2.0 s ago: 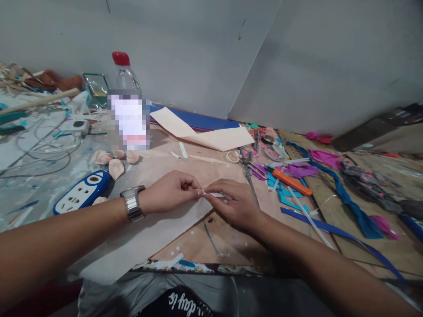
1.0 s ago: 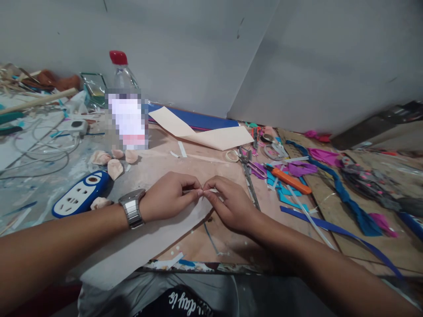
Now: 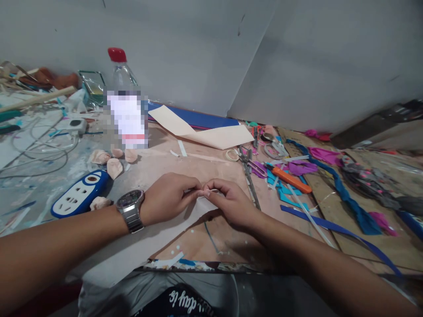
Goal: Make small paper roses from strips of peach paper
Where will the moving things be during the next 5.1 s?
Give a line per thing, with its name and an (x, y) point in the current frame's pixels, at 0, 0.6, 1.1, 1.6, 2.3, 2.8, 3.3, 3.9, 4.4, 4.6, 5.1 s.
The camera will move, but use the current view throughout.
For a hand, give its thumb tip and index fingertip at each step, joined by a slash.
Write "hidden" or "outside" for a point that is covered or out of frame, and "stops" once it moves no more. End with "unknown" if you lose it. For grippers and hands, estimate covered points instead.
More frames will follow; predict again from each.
left hand: (206, 193)/(200, 198) (207, 194)/(197, 203) (207, 198)/(195, 207) (194, 197)/(200, 205) (202, 195)/(195, 204) (203, 194)/(199, 200) (203, 197)/(199, 203) (207, 199)/(199, 205) (206, 199)/(195, 210) (205, 198)/(194, 208) (205, 203)/(191, 210)
right hand: (203, 191)/(205, 197) (206, 192)/(205, 197) (204, 194)/(203, 195) (206, 196)/(199, 197) (205, 197)/(199, 197) (203, 194)/(201, 194) (205, 195)/(205, 198) (206, 197)/(206, 200) (209, 197)/(208, 200) (210, 196)/(208, 199) (203, 197)/(202, 199)

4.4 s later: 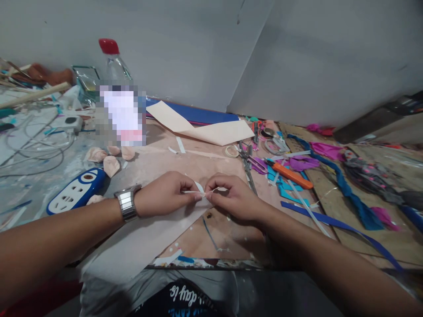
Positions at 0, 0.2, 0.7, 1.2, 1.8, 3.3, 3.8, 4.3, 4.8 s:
left hand: (205, 196)/(194, 207) (204, 195)/(192, 206) (203, 200)/(190, 207) (202, 199)/(193, 208) (202, 195)/(195, 203) (205, 201)/(197, 209) (203, 198)/(187, 207) (196, 203)/(190, 211) (190, 206)/(191, 213)
right hand: (208, 194)/(207, 197) (208, 193)/(207, 196) (202, 194)/(200, 196) (204, 196)/(199, 198) (203, 195)/(200, 196) (202, 199)/(202, 201) (205, 196)/(203, 196) (202, 199)/(198, 200) (205, 198)/(198, 201)

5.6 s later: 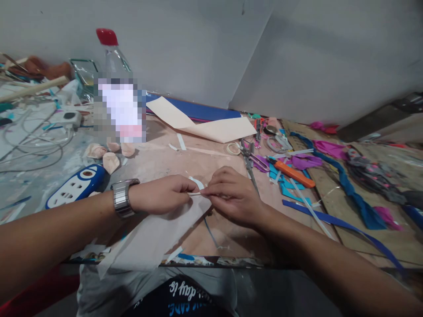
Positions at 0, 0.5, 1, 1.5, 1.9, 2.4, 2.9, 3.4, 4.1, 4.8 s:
left hand: (191, 200)/(195, 208) (186, 204)/(193, 210) (207, 193)/(196, 202) (204, 193)/(196, 201) (208, 196)/(197, 202) (206, 197)/(197, 204) (206, 202)/(186, 209) (207, 206)/(188, 212) (192, 209)/(190, 213) (201, 194)/(193, 206)
right hand: (208, 193)/(200, 195) (209, 193)/(202, 195) (206, 193)/(199, 190) (203, 194)/(202, 194) (204, 194)/(203, 197) (207, 194)/(209, 199) (209, 198)/(212, 205) (202, 201)/(202, 204) (204, 197)/(202, 198) (205, 197)/(201, 199)

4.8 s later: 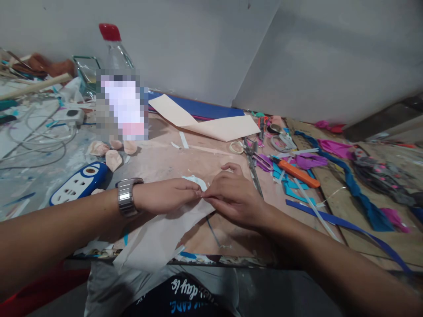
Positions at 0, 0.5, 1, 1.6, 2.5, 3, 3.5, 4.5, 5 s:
peach paper strip: (169, 228) (171, 226) (170, 225) (170, 230) (171, 237) (172, 229) (172, 221) (174, 222) (175, 224)
left hand: (203, 193)/(195, 204) (207, 195)/(203, 206) (207, 195)/(202, 206) (207, 195)/(200, 203) (210, 199)/(201, 206) (212, 195)/(200, 203) (212, 190)/(202, 200) (209, 194)/(194, 204) (205, 195)/(196, 206)
right hand: (207, 196)/(203, 198) (206, 196)/(203, 197) (205, 195)/(204, 195) (209, 192)/(206, 193) (211, 196)/(211, 201) (209, 192)/(209, 195) (211, 188)/(209, 190) (208, 190)/(208, 192) (207, 190)/(205, 192)

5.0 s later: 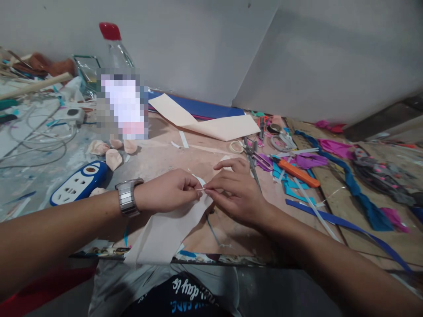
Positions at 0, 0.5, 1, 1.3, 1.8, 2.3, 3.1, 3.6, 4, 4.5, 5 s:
left hand: (205, 194)/(196, 205) (202, 193)/(196, 203) (205, 192)/(195, 202) (206, 194)/(197, 202) (209, 196)/(199, 203) (210, 195)/(199, 203) (208, 198)/(195, 205) (207, 199)/(192, 207) (200, 202)/(193, 208) (208, 193)/(198, 203) (211, 192)/(196, 202)
right hand: (207, 190)/(205, 192) (210, 192)/(202, 192) (207, 191)/(205, 193) (207, 191)/(208, 195) (210, 194)/(209, 199) (211, 193)/(212, 196) (207, 194)/(208, 195) (207, 194)/(208, 196) (208, 194)/(206, 196) (210, 193)/(207, 194) (208, 191)/(207, 192)

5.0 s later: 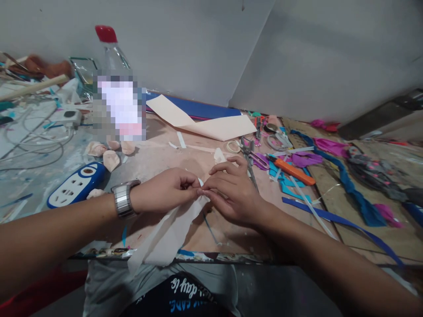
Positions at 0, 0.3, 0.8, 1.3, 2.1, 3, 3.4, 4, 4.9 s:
peach paper strip: (178, 221) (178, 220) (177, 228) (175, 229) (176, 229) (176, 227) (178, 222) (181, 213) (178, 216)
left hand: (208, 191)/(193, 201) (208, 189)/(192, 199) (205, 194)/(199, 204) (207, 194)/(198, 201) (203, 198)/(198, 202) (208, 195)/(200, 203) (202, 192)/(194, 202) (191, 195)/(198, 204) (205, 194)/(193, 202)
right hand: (205, 191)/(204, 191) (208, 187)/(205, 189) (208, 193)/(207, 197) (209, 192)/(207, 197) (207, 191)/(206, 195) (207, 191)/(207, 196) (208, 191)/(206, 193) (214, 184)/(211, 186) (203, 193)/(205, 194)

